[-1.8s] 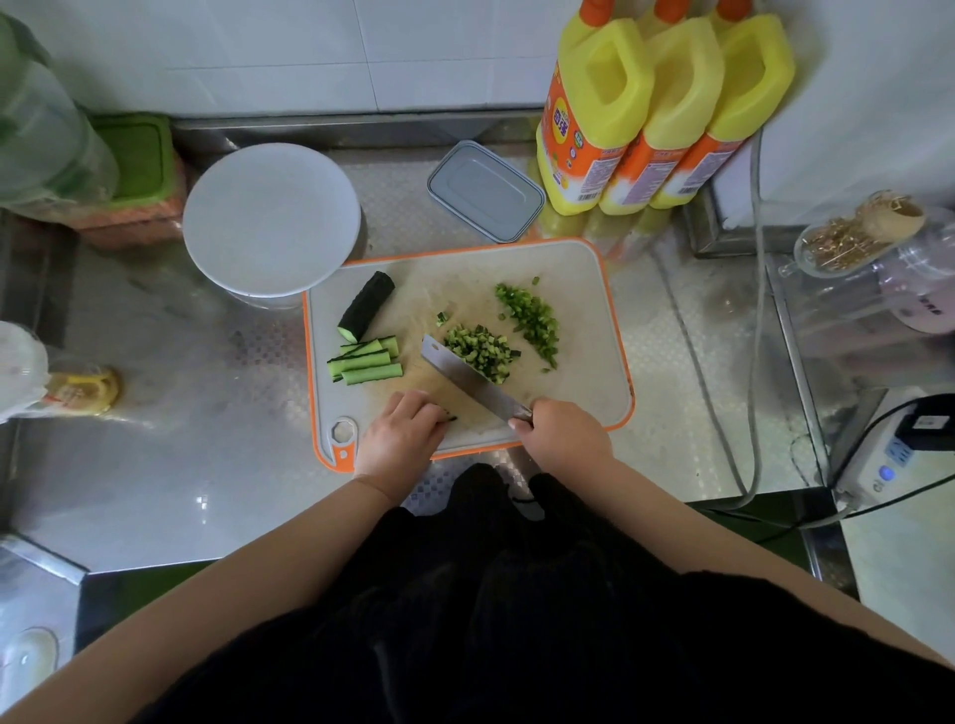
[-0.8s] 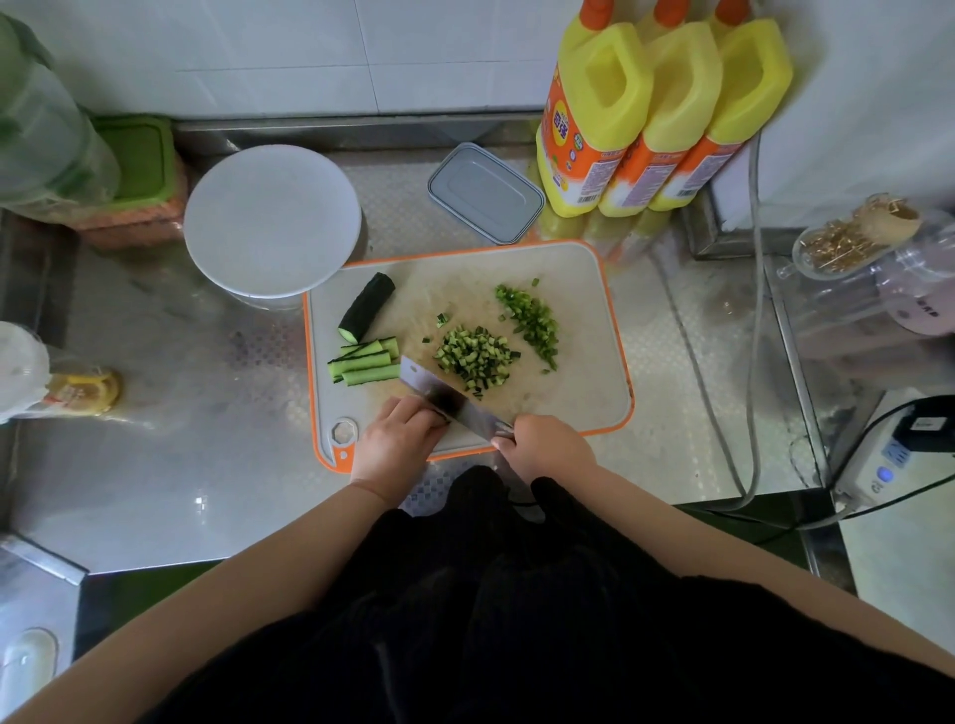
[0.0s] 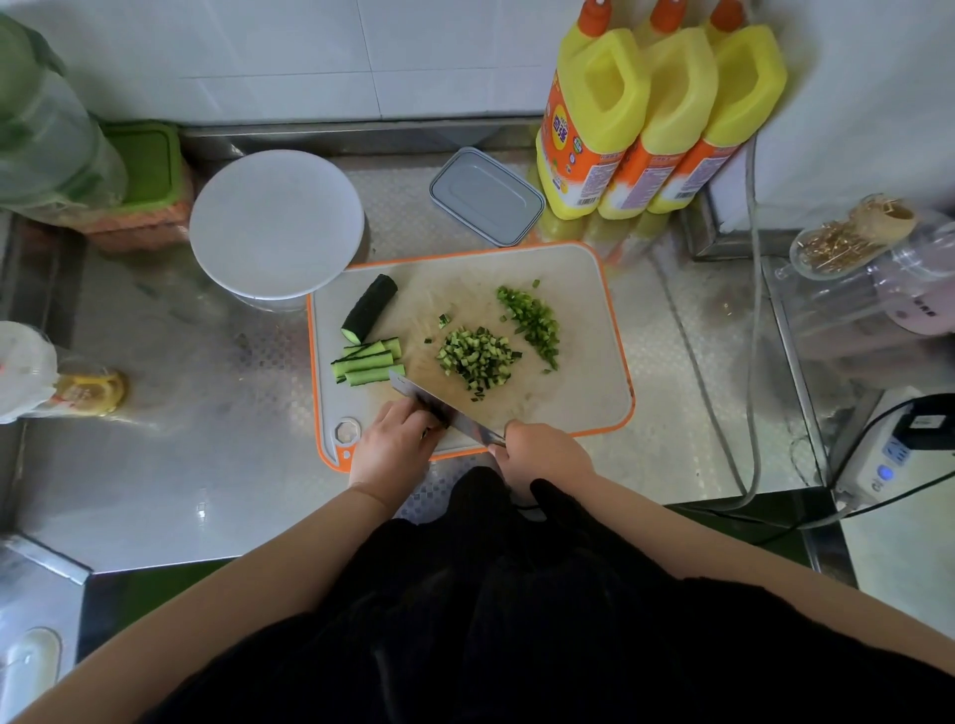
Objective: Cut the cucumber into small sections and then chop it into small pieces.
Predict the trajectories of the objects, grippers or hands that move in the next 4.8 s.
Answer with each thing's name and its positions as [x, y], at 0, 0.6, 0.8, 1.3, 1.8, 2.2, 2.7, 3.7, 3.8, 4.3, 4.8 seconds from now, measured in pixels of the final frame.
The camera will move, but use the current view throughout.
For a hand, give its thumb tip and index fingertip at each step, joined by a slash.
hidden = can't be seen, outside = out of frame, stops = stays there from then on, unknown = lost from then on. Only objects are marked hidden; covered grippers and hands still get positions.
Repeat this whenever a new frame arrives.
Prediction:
steel cleaver with black handle: [451, 415] [470, 400] [461, 401] [447, 421] [470, 398] [448, 420] [451, 421] [446, 430] [447, 426] [453, 414] [439, 434]
left hand: [439, 424]/[430, 428] [438, 424]/[430, 428] [434, 427]/[425, 432] [437, 427]/[432, 426] [435, 427]/[428, 433] [429, 428]/[425, 434] [425, 432]/[427, 435] [422, 435]/[423, 442] [423, 435]/[422, 440] [411, 449]/[415, 445] [404, 459]/[419, 449]

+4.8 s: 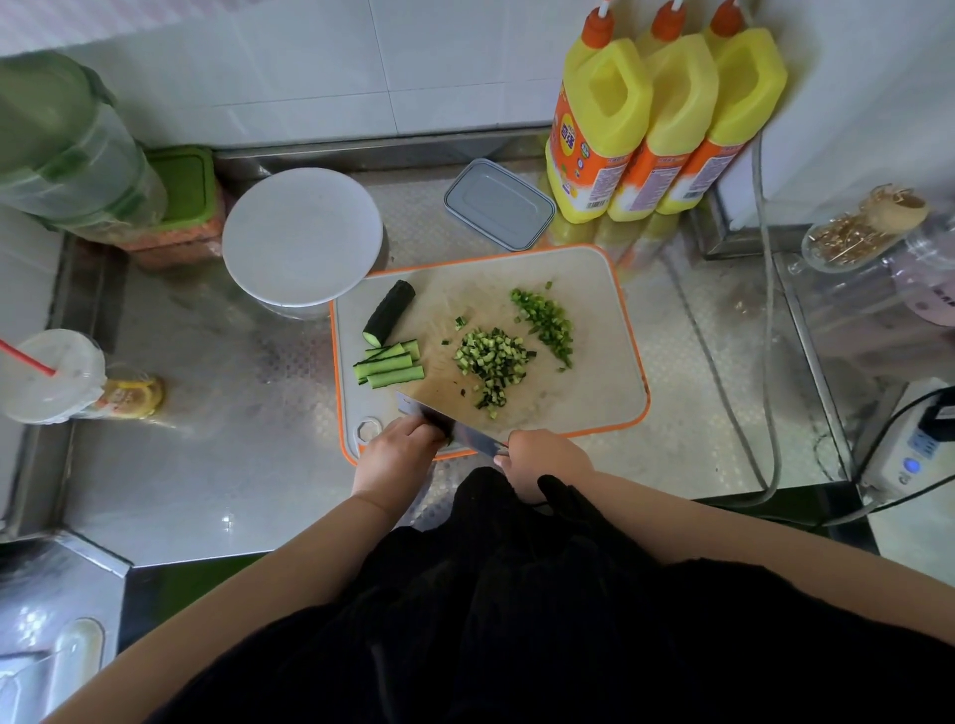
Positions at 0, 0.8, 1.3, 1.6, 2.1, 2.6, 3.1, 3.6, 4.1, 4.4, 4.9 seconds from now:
steel cleaver with black handle: [457, 431] [463, 418] [459, 433] [460, 424] [454, 430] [447, 423] [464, 409] [472, 390] [449, 439] [471, 403] [496, 372]
left hand: [423, 457]/[438, 446] [434, 459]/[429, 445] [417, 464]/[431, 451] [418, 467]/[429, 453] [414, 470]/[428, 451] [413, 471]/[426, 454] [414, 452]/[428, 432] [424, 446]/[439, 431] [375, 388]/[369, 353] [369, 389]/[371, 352] [404, 376]/[383, 341]
right hand: [499, 448]/[517, 450] [504, 440]/[524, 442] [503, 452]/[523, 451] [497, 445]/[518, 448] [493, 445]/[515, 449] [484, 441]/[507, 443] [500, 434]/[526, 439] [500, 423]/[529, 443] [501, 451]/[524, 462] [514, 428]/[543, 442] [533, 401]/[559, 413]

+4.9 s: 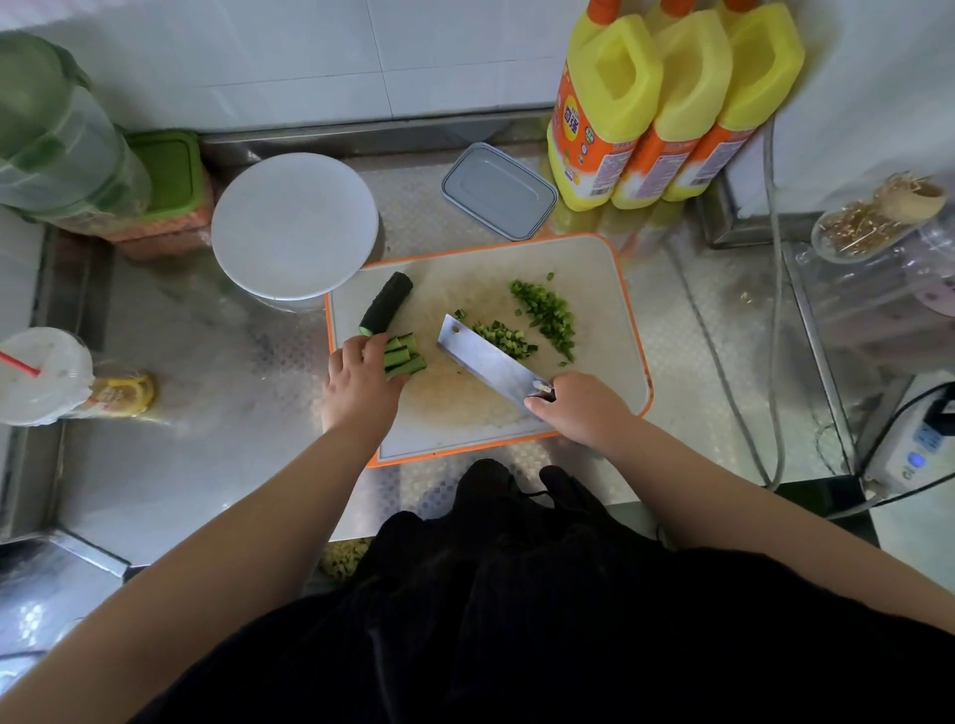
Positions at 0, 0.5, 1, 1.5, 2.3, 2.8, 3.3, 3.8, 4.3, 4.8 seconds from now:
steel cleaver with black handle: [497, 367] [495, 362] [530, 379] [562, 372] [577, 374] [550, 372] [537, 363] [528, 361] stops
stack of long cucumber slices: [403, 363] [412, 362] [403, 367] [403, 367] [403, 367] [408, 364] [403, 361] [410, 372] [438, 405] [438, 400]
left hand: [402, 371]/[380, 336] [403, 382]/[415, 347] [520, 397]/[523, 355] [539, 367]/[545, 333] [471, 327]/[481, 301] [400, 384]/[380, 352] [391, 377]/[377, 352] [397, 373]/[400, 362] [417, 422]/[420, 416] [432, 404]/[426, 378]
right hand: [534, 397]/[562, 410] [525, 388]/[552, 402] [543, 408]/[571, 396] [581, 406]/[600, 394] [620, 410]/[630, 410] [602, 403]/[607, 400] [585, 398]/[591, 393] [577, 395]/[581, 390] stops

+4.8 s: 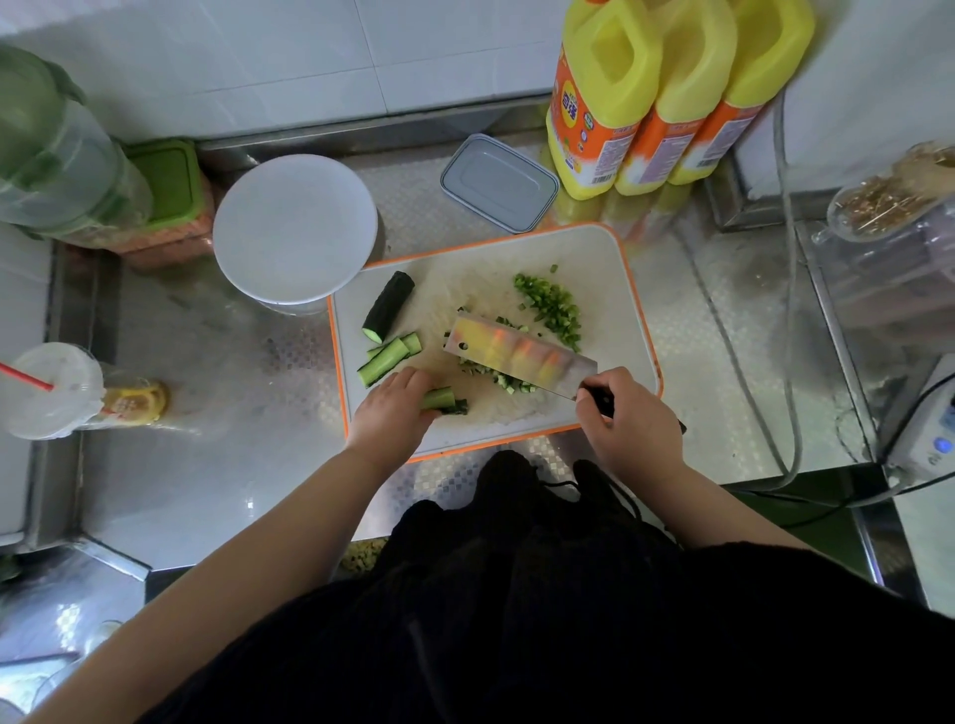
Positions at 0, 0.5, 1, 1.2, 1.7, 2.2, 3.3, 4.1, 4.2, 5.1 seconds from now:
steel cleaver with black handle: [530, 360] [531, 362] [528, 364] [528, 363] [525, 369] [488, 370] [456, 399] [457, 389] [454, 392] [449, 396]
stack of long cucumber slices: [440, 402] [446, 414] [446, 419] [447, 422] [444, 429] [451, 412] [445, 406] [447, 410] stops
left hand: [437, 403]/[431, 378] [449, 435]/[442, 410] [446, 402]/[439, 384] [441, 401]/[436, 389] [440, 426]/[439, 404] [421, 428]/[444, 403] [450, 419]/[449, 421] [433, 436]/[447, 422] [436, 436]/[447, 423] [446, 418]/[444, 420]
right hand: [581, 393]/[586, 386] [583, 394]/[587, 388] [577, 397]/[584, 390] [580, 396]/[586, 388] [578, 398]/[584, 394] [520, 400]/[541, 407] [504, 416]/[516, 428] [498, 410]/[517, 419] [499, 414]/[515, 422] [492, 420]/[508, 431]

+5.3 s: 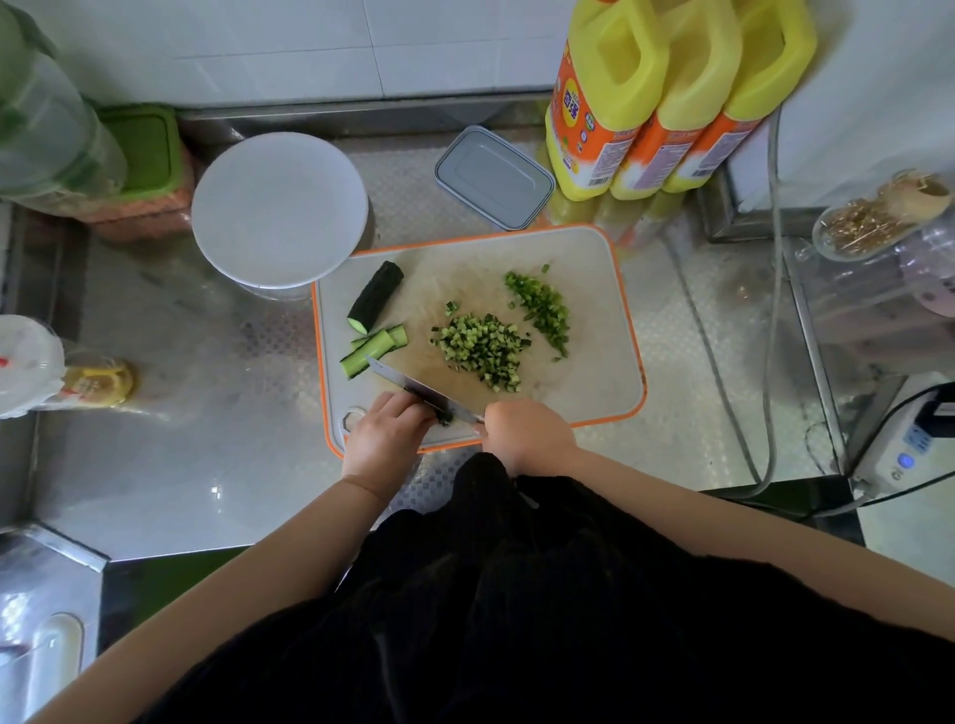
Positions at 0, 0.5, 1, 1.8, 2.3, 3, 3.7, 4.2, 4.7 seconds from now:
steel cleaver with black handle: [431, 394] [427, 392] [428, 397] [426, 390] [432, 400] [443, 409] [476, 356] [480, 353] [472, 379]
left hand: [428, 414]/[428, 415] [422, 417]/[426, 417] [409, 433]/[423, 421] [411, 427]/[424, 421] [403, 357]/[395, 349] [474, 362]/[433, 402] [419, 431]/[432, 392] [439, 392]/[427, 377] [424, 441]/[424, 387]
right hand: [481, 427]/[493, 437] [472, 420]/[488, 427] [474, 428]/[488, 436] [465, 422]/[485, 429] [475, 419]/[489, 409] [477, 428]/[484, 404] [513, 390]/[529, 395] [519, 390]/[537, 394] [517, 402]/[533, 404]

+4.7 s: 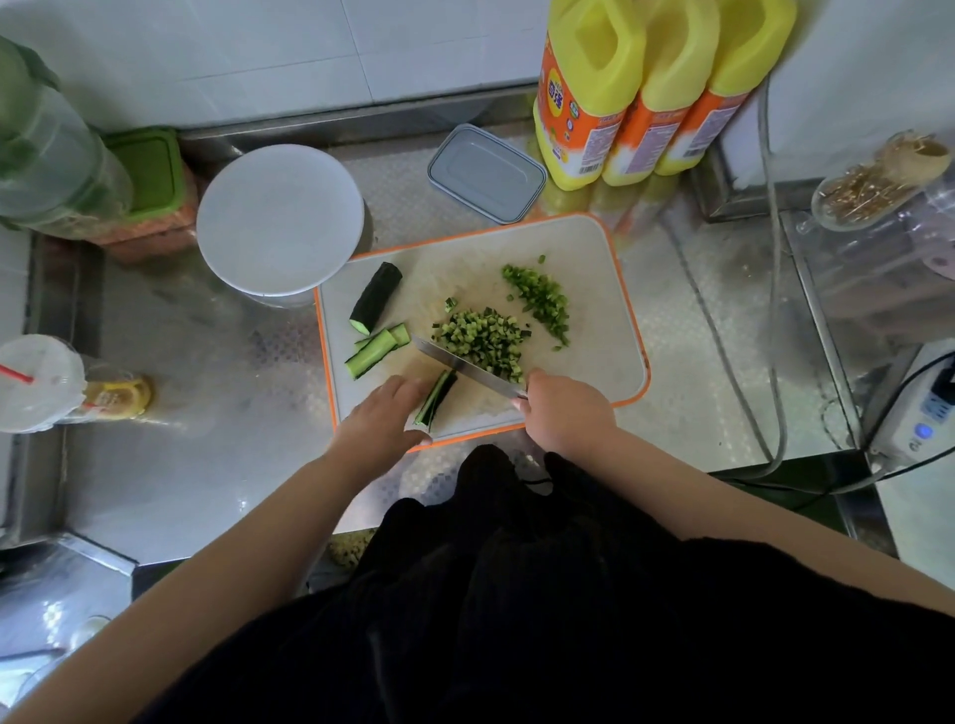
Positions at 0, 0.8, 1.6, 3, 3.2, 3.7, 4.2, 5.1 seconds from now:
steel cleaver with black handle: [473, 372] [470, 369] [480, 371] [462, 395] [468, 386] [459, 390] [462, 382] [471, 382]
left hand: [430, 436]/[428, 383] [442, 399]/[424, 386] [440, 389]/[436, 399] [434, 398]/[434, 395] [431, 394]/[431, 396] [427, 395]/[422, 400] [430, 401]/[426, 405] [428, 406]/[424, 411]
right hand: [519, 392]/[535, 393] [513, 397]/[529, 394] [516, 402]/[528, 404] [516, 425]/[520, 421] [506, 412]/[524, 418] [500, 415]/[517, 417] [499, 407]/[515, 411] [506, 409]/[524, 415]

